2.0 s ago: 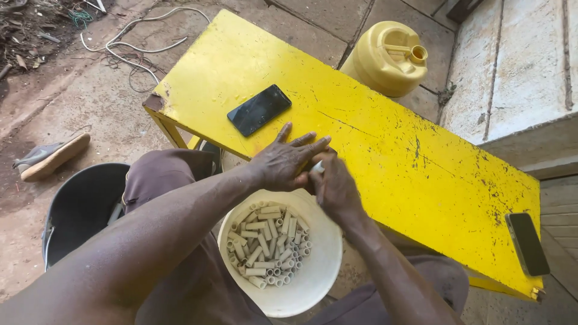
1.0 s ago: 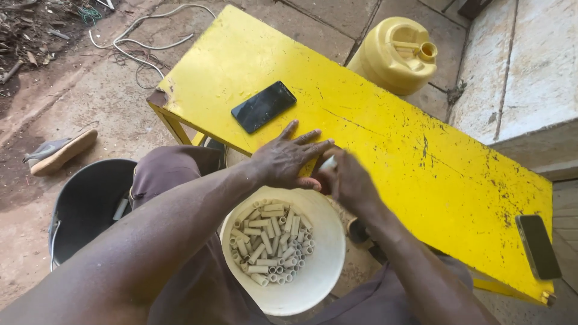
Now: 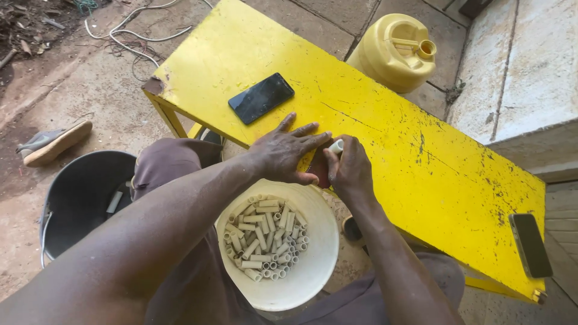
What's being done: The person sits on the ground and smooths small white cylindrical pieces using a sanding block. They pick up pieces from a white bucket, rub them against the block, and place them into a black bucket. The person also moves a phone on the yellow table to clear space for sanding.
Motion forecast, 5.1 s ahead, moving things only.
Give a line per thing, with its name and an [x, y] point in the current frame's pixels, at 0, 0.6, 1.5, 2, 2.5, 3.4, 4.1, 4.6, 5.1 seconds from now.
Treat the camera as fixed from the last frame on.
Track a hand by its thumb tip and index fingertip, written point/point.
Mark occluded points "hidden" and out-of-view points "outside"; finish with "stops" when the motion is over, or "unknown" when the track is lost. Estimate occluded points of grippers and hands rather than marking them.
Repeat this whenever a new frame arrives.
short white plastic pipe piece: [336, 147] [330, 156] [324, 173] [335, 146] [372, 172] [335, 149] [336, 159] [335, 158] [326, 172]
right hand: [327, 151]/[337, 141] [320, 157]/[330, 150] [314, 177]/[322, 167] [325, 146]/[332, 140] [395, 167]/[370, 174] [326, 152]/[335, 147] [330, 165]/[337, 152] [328, 164]/[340, 151] [319, 179]/[326, 161]

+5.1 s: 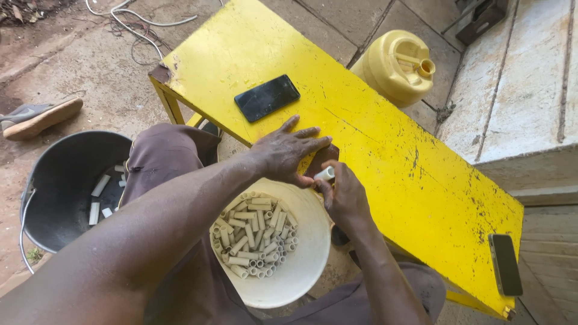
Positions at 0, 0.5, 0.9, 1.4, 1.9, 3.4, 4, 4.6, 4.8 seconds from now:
short white plastic pipe piece: [324, 175] [334, 154] [336, 152] [332, 157] [327, 168] [321, 167] [320, 169] [319, 169] [331, 154]
right hand: [317, 181]/[325, 164] [322, 156]/[335, 148] [326, 154]/[338, 147] [322, 159]/[334, 150] [313, 174]/[326, 164] [310, 171]/[319, 163] [309, 173]/[319, 162] [308, 171]/[317, 163] [318, 155]/[329, 149]

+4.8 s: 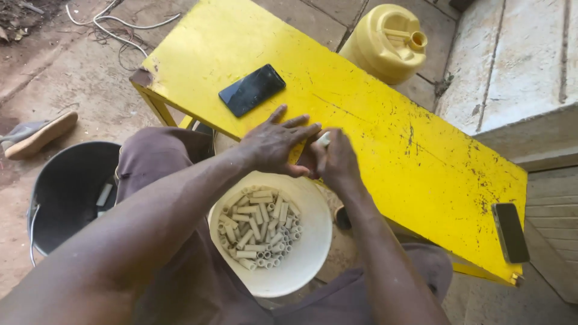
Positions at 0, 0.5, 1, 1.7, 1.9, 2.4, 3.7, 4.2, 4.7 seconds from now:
short white plastic pipe piece: [323, 141] [340, 158] [336, 156] [327, 136] [320, 161] [323, 141] [316, 162] [315, 156] [337, 151]
right hand: [310, 144]/[321, 136] [337, 159]/[339, 153] [330, 157]/[340, 141] [318, 138]/[324, 130] [309, 165]/[320, 156] [314, 145]/[322, 135] [304, 168]/[313, 156] [302, 156]/[310, 148] [339, 148]/[338, 147]

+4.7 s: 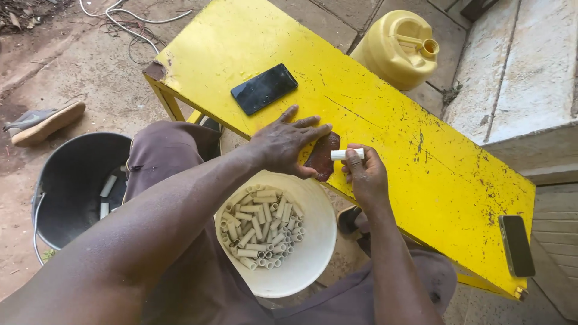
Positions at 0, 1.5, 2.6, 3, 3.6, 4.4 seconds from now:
short white plastic pipe piece: [347, 154] [347, 210] [311, 235] [326, 235] [322, 222] [317, 227]
reddish-brown sanding block: [322, 157] [326, 153] [293, 200] hidden hidden [268, 230]
left hand: [317, 174]/[333, 129] [318, 173]/[326, 136] [295, 215]/[291, 206] [264, 223]/[263, 215] [258, 219]/[252, 209] [276, 223]/[267, 224]
right hand: [349, 151]/[348, 150] [341, 218]/[355, 205] [311, 238]/[322, 221] [330, 238]/[328, 218] [327, 218]/[319, 207] [321, 230]/[320, 216]

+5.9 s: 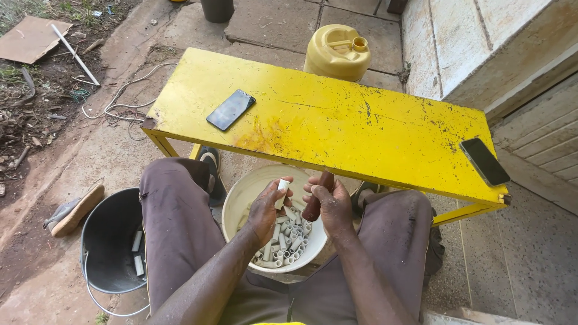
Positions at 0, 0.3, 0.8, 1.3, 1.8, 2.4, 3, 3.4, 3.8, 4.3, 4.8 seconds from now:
short white plastic pipe piece: [281, 193] [285, 197] [285, 196] [287, 198] [289, 199] [289, 200] [292, 199] [292, 203] [293, 207] [286, 200] [287, 206]
reddish-brown sanding block: [317, 197] [309, 192] [302, 211] [297, 208] [301, 225] [296, 225] [299, 225] [299, 230] [298, 223] [293, 243] hidden
left hand: [281, 191]/[289, 178] [282, 187]/[295, 180] [281, 182]/[289, 182] [283, 182]/[289, 185] [284, 179]/[288, 184] [282, 181]/[289, 189] [282, 179]/[291, 189] [283, 182]/[292, 193] stops
right hand: [311, 186]/[317, 180] [302, 191]/[307, 181] [299, 193]/[296, 190] [298, 194]/[298, 189] [298, 195]/[299, 191] [295, 195]/[296, 192] [298, 196]/[299, 191] [297, 198]/[297, 194] [298, 188]/[296, 188] [292, 207]/[290, 202] [294, 189]/[295, 186]

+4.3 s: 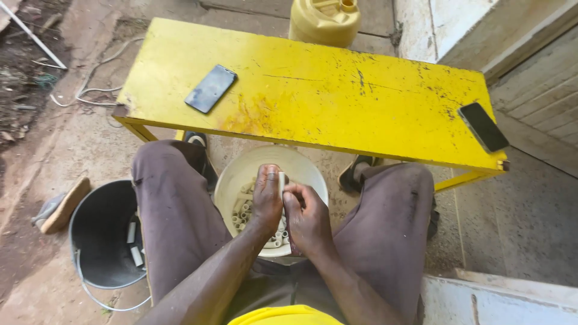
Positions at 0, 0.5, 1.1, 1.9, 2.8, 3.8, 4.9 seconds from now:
short white plastic pipe piece: [281, 185] [282, 191] [284, 199] [284, 193] [282, 191] [275, 193] [271, 189]
left hand: [273, 167]/[282, 178] [277, 169]/[286, 177] [258, 164]/[298, 179] [256, 167]/[292, 183] [258, 161]/[289, 174] [247, 158]/[284, 179] [248, 157]/[280, 176]
right hand: [287, 192]/[285, 187] [288, 174]/[289, 170] [280, 180]/[286, 191] [291, 189]/[295, 198] [292, 189]/[291, 174] [291, 203]/[277, 179] [285, 204]/[279, 170]

